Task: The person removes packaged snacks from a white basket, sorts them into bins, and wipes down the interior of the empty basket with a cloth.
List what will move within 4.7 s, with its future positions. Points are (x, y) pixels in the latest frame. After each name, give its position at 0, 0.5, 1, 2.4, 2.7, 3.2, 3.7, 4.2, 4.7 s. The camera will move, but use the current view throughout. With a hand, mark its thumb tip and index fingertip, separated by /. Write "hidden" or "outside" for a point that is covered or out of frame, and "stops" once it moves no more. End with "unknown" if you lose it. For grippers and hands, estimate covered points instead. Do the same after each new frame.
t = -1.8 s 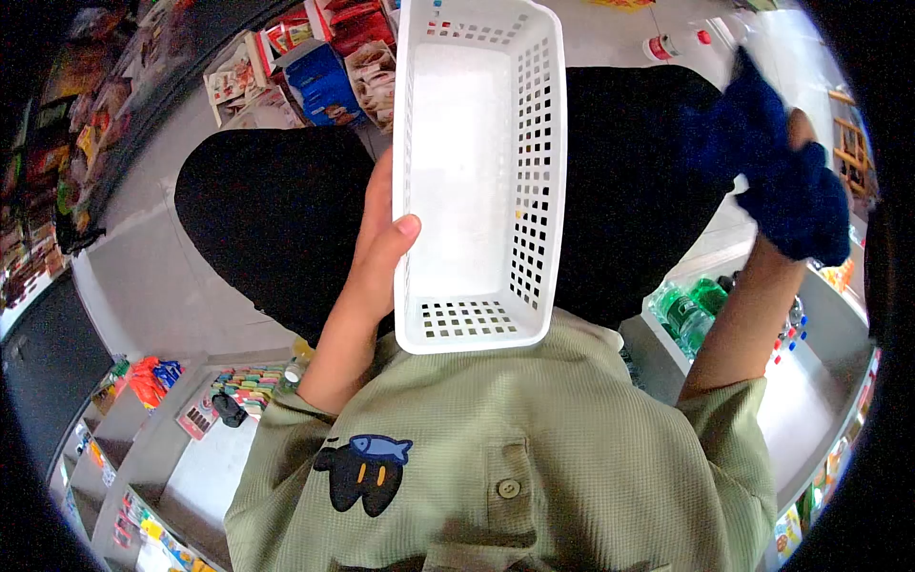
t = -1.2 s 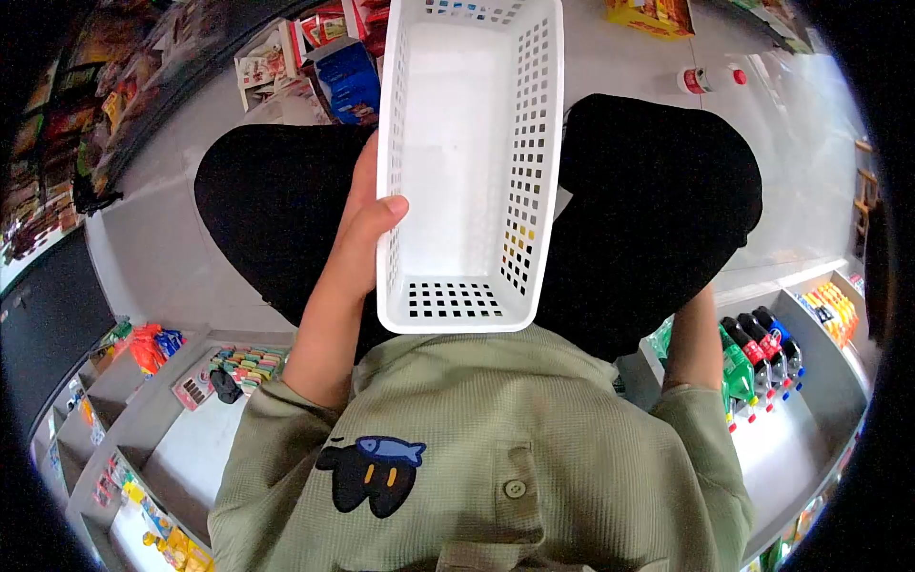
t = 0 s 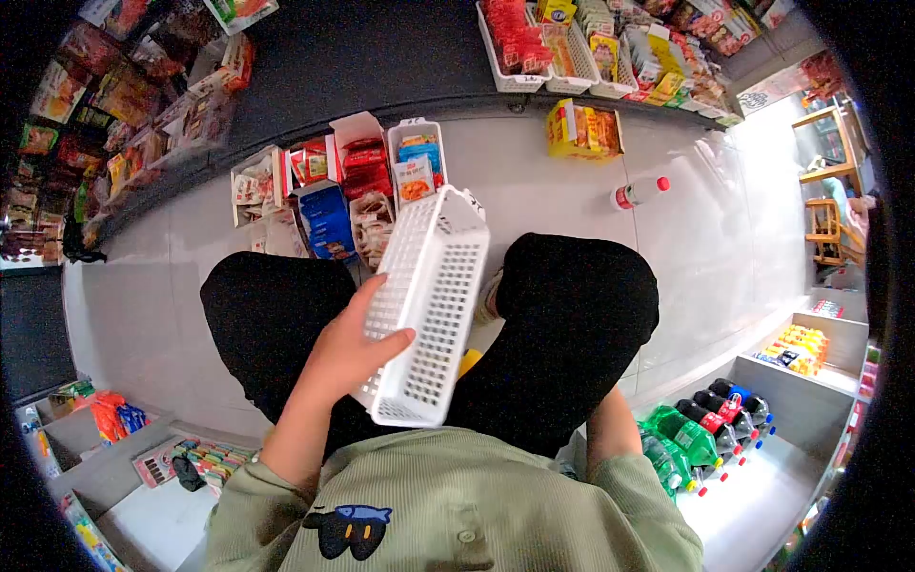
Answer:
white perforated plastic basket: (425, 307) (412, 347) (369, 385) (432, 341) stops
stack of white snack packets: (415, 180) (415, 180) (415, 180) (415, 180) (415, 180) (409, 187) (415, 188) (359, 135) (329, 214)
left hand: (410, 332)/(380, 280) (359, 351)/(376, 294) (274, 415)/(337, 352) (342, 387)/(337, 357) (279, 224)/(281, 213) (304, 211)/(306, 207) (309, 209)/(313, 202) (302, 161)/(319, 158) (334, 221)/(334, 176)
right hand: (580, 333)/(579, 332) (673, 234)/(676, 209) (462, 376)/(425, 295) (465, 260)/(492, 275) (439, 166)/(441, 139) (424, 212)/(387, 163) (430, 206)/(396, 163) (376, 171)/(326, 80) (324, 264)/(278, 156)

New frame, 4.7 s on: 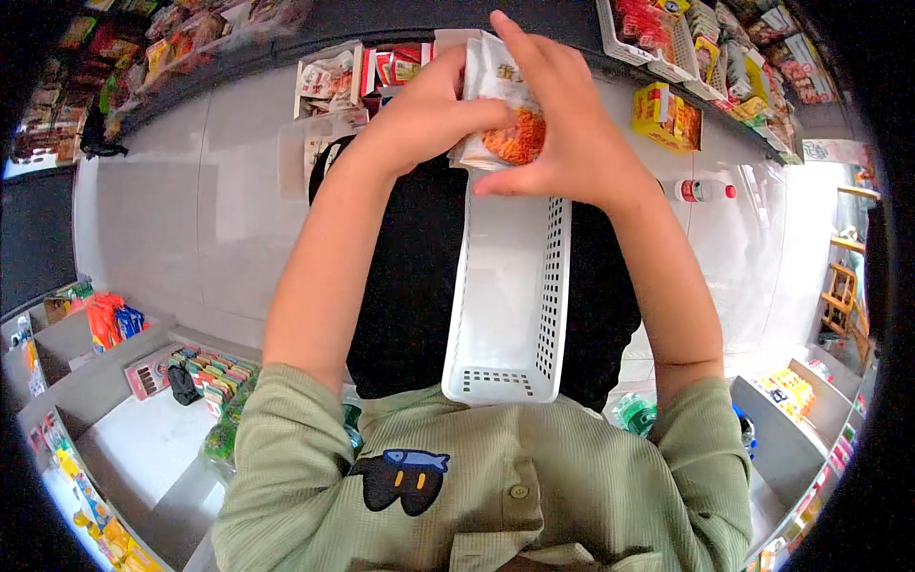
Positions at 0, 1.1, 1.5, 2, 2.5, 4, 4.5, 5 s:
white perforated plastic basket: (509, 279) (509, 279) (509, 279) (509, 279) (496, 273) (452, 269) (440, 270) (439, 270)
stack of white snack packets: (503, 107) (508, 161) (504, 165) (506, 163) (511, 156) (457, 150) (440, 156) (432, 159)
left hand: (511, 116)/(504, 72) (481, 155)/(487, 117) (478, 159)/(486, 120) (475, 161)/(480, 111) (484, 160)/(484, 105) (441, 162)/(439, 100) (427, 168)/(421, 102) (420, 171)/(412, 106)
right hand: (490, 160)/(504, 20) (523, 156)/(516, 116) (524, 159)/(514, 125) (517, 166)/(514, 106) (577, 88)/(573, 66) (513, 149)/(519, 139) (496, 160)/(493, 145) (499, 146)/(502, 150)

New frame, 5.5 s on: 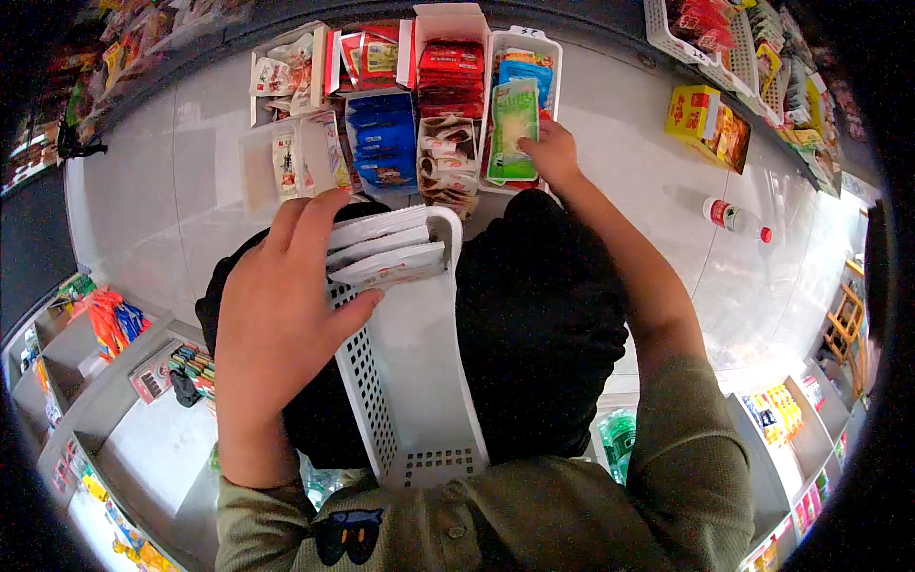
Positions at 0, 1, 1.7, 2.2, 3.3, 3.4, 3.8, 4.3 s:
white perforated plastic basket: (409, 347) (462, 362) (462, 362) (462, 362) (463, 364) (462, 365) (471, 357) (598, 115)
stack of white snack packets: (386, 247) (461, 252) stops
green snack packets: (513, 130) (649, 229) (505, 328) (506, 291) outside stops
left hand: (358, 294)/(338, 197) (436, 298)/(405, 209) (426, 449)/(395, 396) (419, 431)/(414, 406) (408, 459)/(386, 453) (409, 461)/(393, 451) (406, 444)/(398, 428) (542, 226)/(518, 220)
right hand: (518, 141)/(528, 130) (720, 388)/(720, 293) (485, 476)/(509, 429) (489, 457)/(471, 436) (491, 486)/(526, 477) (495, 485)/(516, 470) (506, 476)/(518, 459) (680, 270)/(677, 259)

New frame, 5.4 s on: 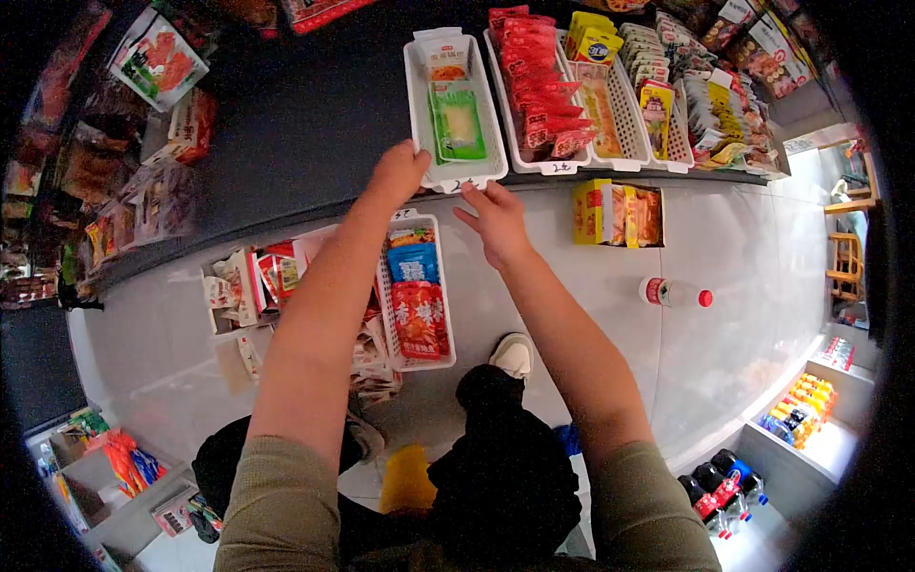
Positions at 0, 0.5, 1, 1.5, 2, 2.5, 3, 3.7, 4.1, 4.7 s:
white perforated plastic basket: (415, 292) (415, 292) (415, 292) (415, 292) (410, 296) (405, 331) (346, 472) (356, 567) (364, 564) (368, 551)
left hand: (425, 152)/(420, 158) (435, 143)/(429, 148) (409, 154)/(419, 177) (393, 319)/(404, 325) (387, 332)/(394, 337) (366, 340)/(362, 339) (294, 456)/(285, 430) (346, 567)/(357, 556) (289, 542)/(279, 524) (288, 558)/(283, 548)
right hand: (466, 182)/(464, 187) (476, 172)/(476, 183) (488, 242)/(481, 241) (494, 337)/(490, 340) (439, 306)/(447, 304) (450, 338)/(453, 332) (415, 521)/(460, 503) (383, 569)/(393, 548) (403, 562)/(411, 549) outside/(416, 569)

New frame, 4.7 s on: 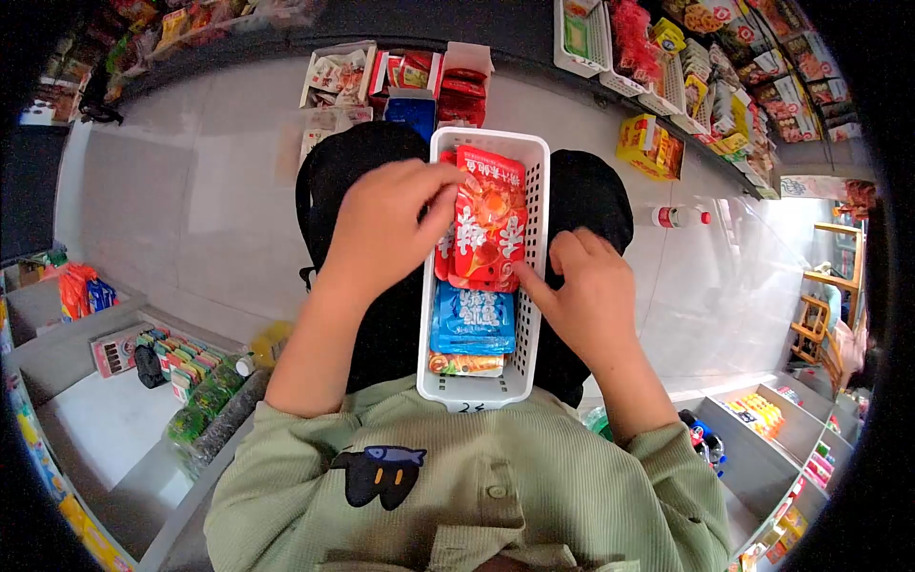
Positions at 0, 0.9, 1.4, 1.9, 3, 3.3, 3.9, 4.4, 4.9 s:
stack of red snack packets: (485, 217) (484, 181) (517, 157) (468, 173) (397, 131) (394, 130) (487, 64) (513, 42) (527, 49)
stack of red snack packets: hidden hidden (473, 234) (473, 234) (473, 234) (475, 215) stops
left hand: (447, 194)/(448, 178) (473, 197)/(470, 161) (475, 187)/(466, 147) (433, 146)/(461, 135) (384, 117)/(375, 91) (378, 117)/(373, 91) (496, 56)/(494, 47) (506, 42)/(503, 45) (503, 59)/(497, 50)
right hand: (527, 278)/(558, 265) (532, 210)/(531, 178) (559, 176)/(548, 153) (496, 225)/(479, 187) (492, 276)/(474, 202) (498, 259)/(481, 200) (533, 83)/(524, 111) (528, 57)/(524, 60) (531, 60)/(531, 64)

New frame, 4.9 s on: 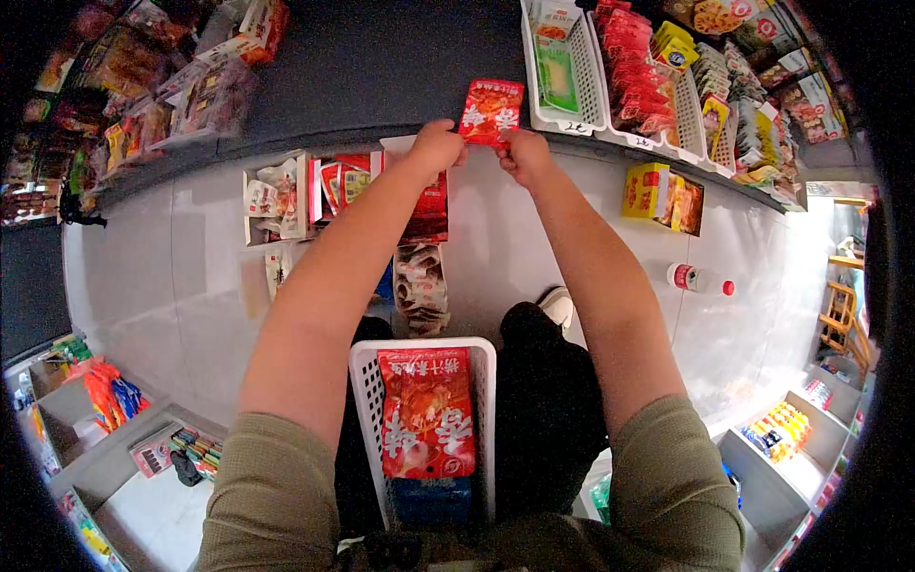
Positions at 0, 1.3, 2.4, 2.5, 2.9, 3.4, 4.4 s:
stack of red snack packets: (426, 413) (448, 399) (414, 320) (394, 281) (435, 190) (441, 209) (461, 167)
left hand: (458, 144)/(452, 123) (408, 501)/(419, 486) (369, 457)/(380, 403) (347, 420)/(354, 362) (449, 267)/(445, 194) (428, 243)/(434, 210) (450, 173)/(448, 169)
right hand: (498, 129)/(499, 136) (462, 493)/(439, 476) (499, 486)/(470, 493) (527, 432)/(549, 384) (493, 256)/(515, 207) (521, 292)/(501, 300) (491, 194)/(487, 194)

